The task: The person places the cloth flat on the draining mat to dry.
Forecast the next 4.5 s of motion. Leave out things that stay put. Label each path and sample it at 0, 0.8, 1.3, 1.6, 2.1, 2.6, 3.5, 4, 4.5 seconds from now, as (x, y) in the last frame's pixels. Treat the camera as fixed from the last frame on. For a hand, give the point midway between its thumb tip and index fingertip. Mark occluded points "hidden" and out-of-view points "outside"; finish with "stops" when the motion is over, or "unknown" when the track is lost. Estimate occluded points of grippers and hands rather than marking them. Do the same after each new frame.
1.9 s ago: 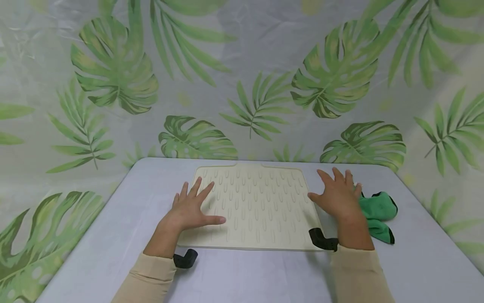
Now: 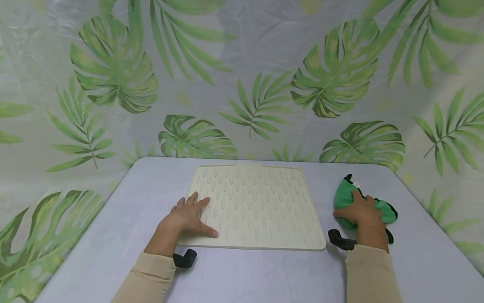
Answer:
green cloth with black trim: (363, 210) (361, 207) (357, 195) (360, 185) (365, 174) (353, 163) (329, 157) (317, 157) (307, 158)
right hand: (346, 200) (355, 200) (364, 188) (371, 181) (370, 168) (357, 160) (334, 157) (321, 158) (312, 159)

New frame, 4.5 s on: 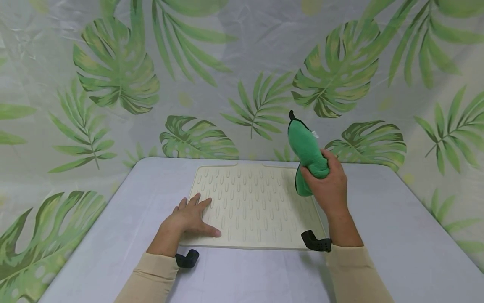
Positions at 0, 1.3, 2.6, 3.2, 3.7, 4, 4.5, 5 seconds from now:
green cloth with black trim: (309, 157) (280, 168) (255, 194) (252, 200) (253, 203) (254, 204) (255, 213) (255, 213)
right hand: (313, 159) (285, 170) (259, 187) (259, 186) (265, 181) (269, 177) (280, 171) (288, 170)

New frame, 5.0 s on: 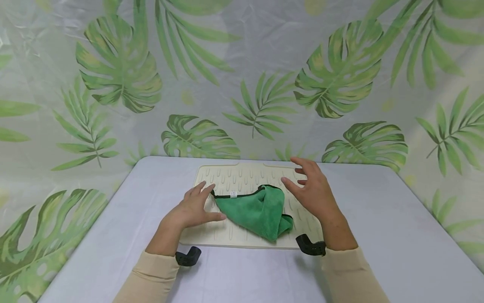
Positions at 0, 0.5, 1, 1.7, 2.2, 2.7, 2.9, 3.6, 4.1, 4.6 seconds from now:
green cloth with black trim: (256, 212) (257, 212) (255, 212) (255, 212) (254, 211) (253, 207) (254, 205) (253, 210) (253, 204) (252, 201)
left hand: (223, 199) (241, 204) (237, 205) (234, 204) (231, 204) (222, 198) (220, 199) (229, 202) (218, 198) (209, 194)
right hand: (289, 169) (289, 206) (281, 212) (282, 215) (283, 209) (291, 206) (292, 205) (278, 208) (284, 200) (294, 188)

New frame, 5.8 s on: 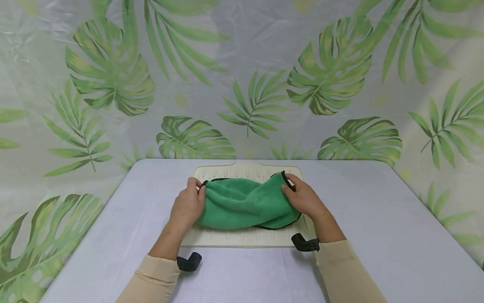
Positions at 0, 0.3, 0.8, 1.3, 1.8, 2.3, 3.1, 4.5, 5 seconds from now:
left hand: (207, 186) (210, 197) (205, 223) (206, 197) (207, 191) (208, 196) (205, 202) (216, 197) (217, 190)
right hand: (285, 180) (290, 207) (289, 193) (289, 182) (290, 187) (284, 181) (282, 187) (283, 186) (287, 178)

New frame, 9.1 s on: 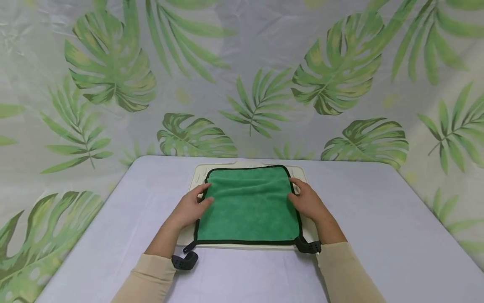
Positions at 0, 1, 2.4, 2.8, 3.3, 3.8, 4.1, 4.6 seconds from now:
left hand: (215, 188) (211, 191) (219, 168) (217, 166) (216, 166) (235, 176) (233, 179) (218, 164)
right hand: (292, 184) (292, 193) (289, 171) (291, 167) (289, 168) (270, 176) (272, 172) (284, 164)

